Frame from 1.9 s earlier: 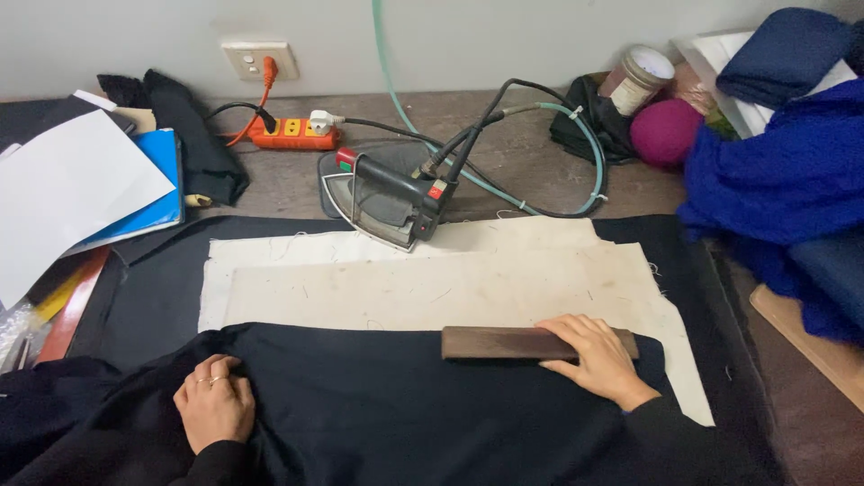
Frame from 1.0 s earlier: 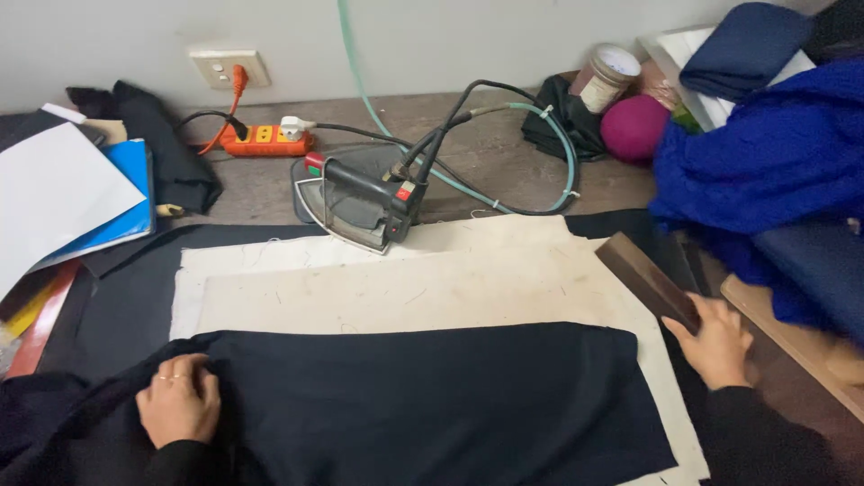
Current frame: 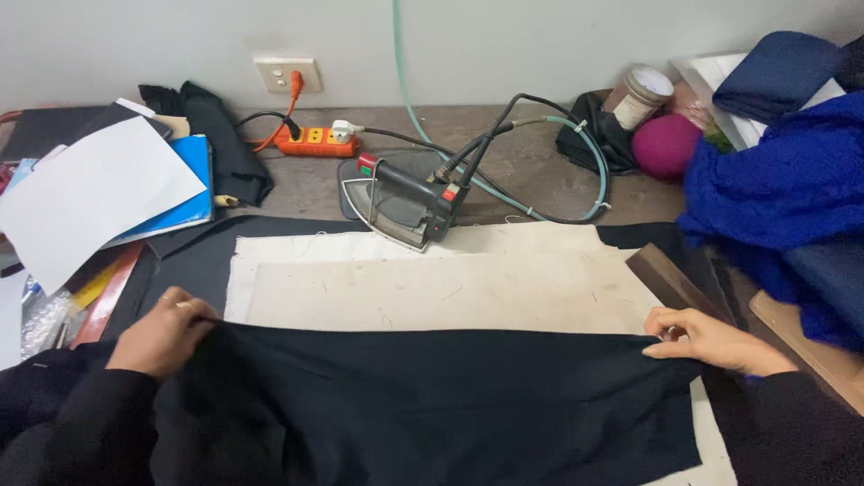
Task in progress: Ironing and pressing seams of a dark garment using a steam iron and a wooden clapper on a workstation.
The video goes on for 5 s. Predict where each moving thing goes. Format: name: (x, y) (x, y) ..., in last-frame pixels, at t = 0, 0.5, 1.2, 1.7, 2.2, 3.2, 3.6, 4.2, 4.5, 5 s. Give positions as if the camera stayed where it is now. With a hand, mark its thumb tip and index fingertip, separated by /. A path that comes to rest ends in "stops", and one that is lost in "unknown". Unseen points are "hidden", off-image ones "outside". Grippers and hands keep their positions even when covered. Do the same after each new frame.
dark navy garment: (378, 405) (239, 247) (308, 314) (288, 263) (305, 297) (307, 330) (312, 326) (307, 333) stops
left hand: (210, 327)/(216, 323) outside (233, 388)/(233, 381) (133, 234)/(125, 219) (254, 383)/(253, 377) (207, 435)/(206, 417) (277, 431)/(286, 412) (284, 429)/(287, 407) (289, 437)/(291, 409) (288, 449)/(288, 418)
right hand: (647, 355)/(659, 349) (644, 248)/(647, 243) (635, 366)/(621, 361) (633, 264)/(622, 256) (673, 339)/(662, 342) (638, 388)/(622, 384) (557, 405)/(542, 380) (604, 406)/(605, 375) (596, 395)/(592, 375) (405, 204)/(410, 177)

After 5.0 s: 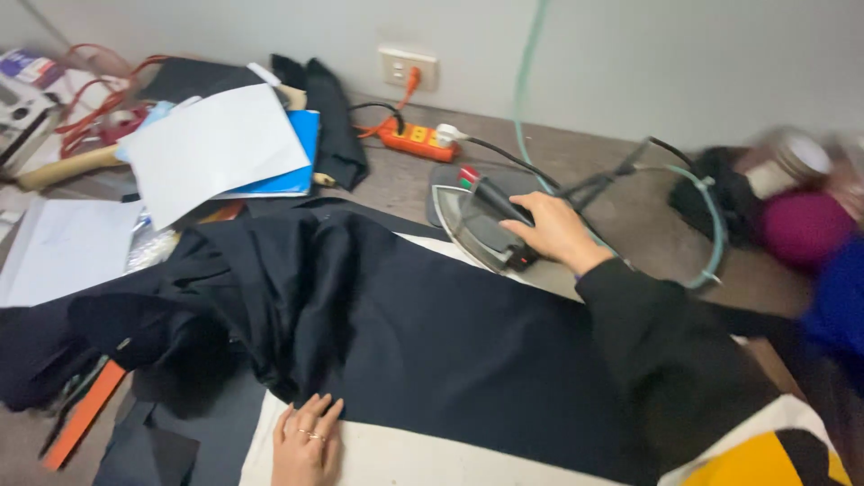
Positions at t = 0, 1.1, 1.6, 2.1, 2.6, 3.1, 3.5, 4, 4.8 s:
steam iron: (493, 225) (489, 464) outside outside outside (419, 440) (363, 429) (618, 479) (517, 414)
left hand: (332, 431)/(340, 402) (328, 418)/(336, 390) (324, 422)/(337, 393) (328, 429)/(338, 398) (313, 428)/(324, 402) (260, 397)/(268, 384) (269, 389)/(280, 376) (289, 398)/(300, 378) (296, 407)/(308, 390)
right hand: (504, 224)/(515, 197) outside/(502, 466) outside outside (564, 482)/outside (360, 442)/(421, 440) (298, 443)/(362, 428) outside (492, 373)/(523, 387)

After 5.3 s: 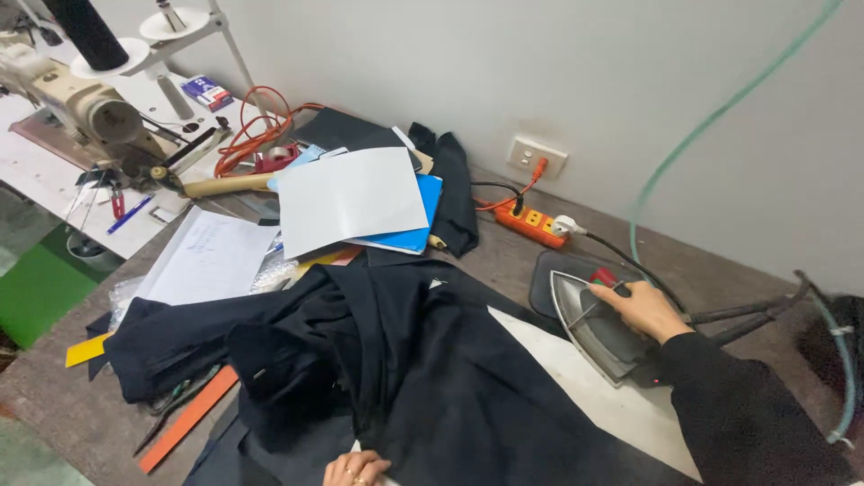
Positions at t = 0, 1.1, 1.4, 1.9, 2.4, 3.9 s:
dark navy garment: (412, 378) (412, 378) (412, 378) (412, 378) (412, 378) (457, 395)
left hand: (385, 466)/(389, 462) (374, 458)/(385, 442) (372, 466)/(384, 439) (368, 462)/(378, 436) (366, 456)/(375, 426) (404, 329)/(379, 335)
right hand: (591, 287)/(626, 312) outside outside outside outside outside

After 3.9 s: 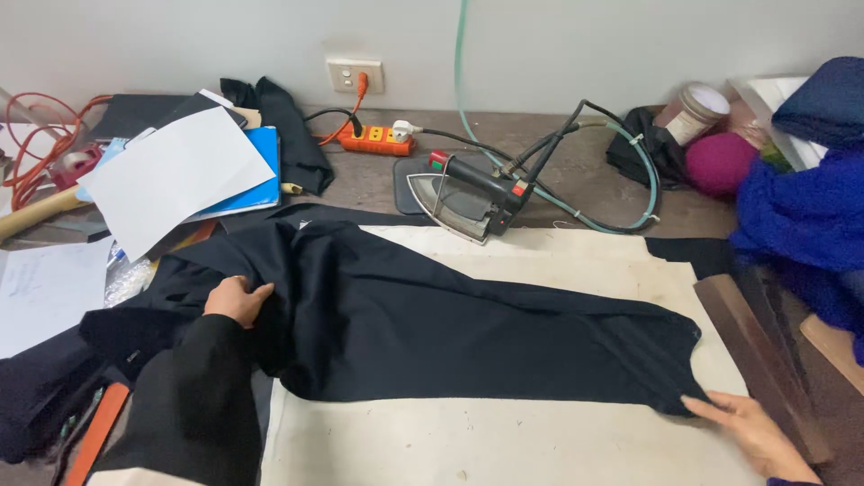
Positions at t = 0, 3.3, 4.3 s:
dark navy garment: (365, 324) (366, 330) (383, 393)
left hand: (274, 282)/(251, 299) (210, 387)/(234, 376) (242, 463)/(280, 419)
right hand: (687, 401)/(681, 397) (678, 370)/(693, 365) (309, 423)/(325, 432)

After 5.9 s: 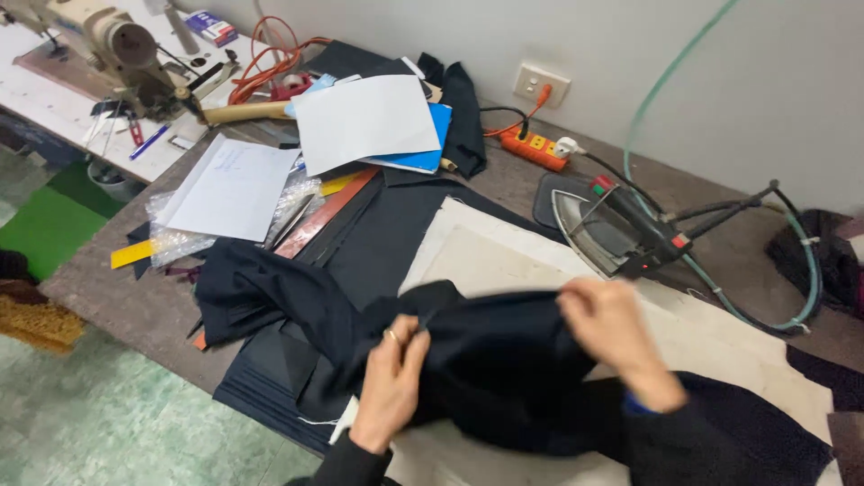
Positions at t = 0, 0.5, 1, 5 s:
dark navy garment: (486, 367) (483, 369) (473, 373) (476, 326)
left hand: (427, 342)/(427, 348) (386, 372)/(391, 368) (386, 394)/(387, 389) (465, 322)/(461, 322)
right hand: (562, 306)/(558, 305) (503, 476)/(505, 476) (493, 375)/(475, 325) unknown

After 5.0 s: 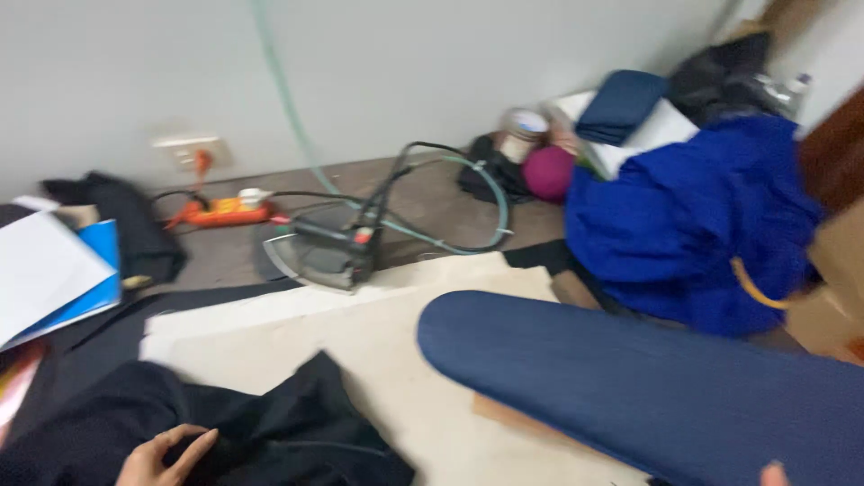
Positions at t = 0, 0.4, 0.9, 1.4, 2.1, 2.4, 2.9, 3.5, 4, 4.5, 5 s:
dark navy garment: (229, 432) outside outside outside outside outside outside outside outside outside (168, 478)
blue padded sleeve board: hidden (447, 376) (400, 393) stops

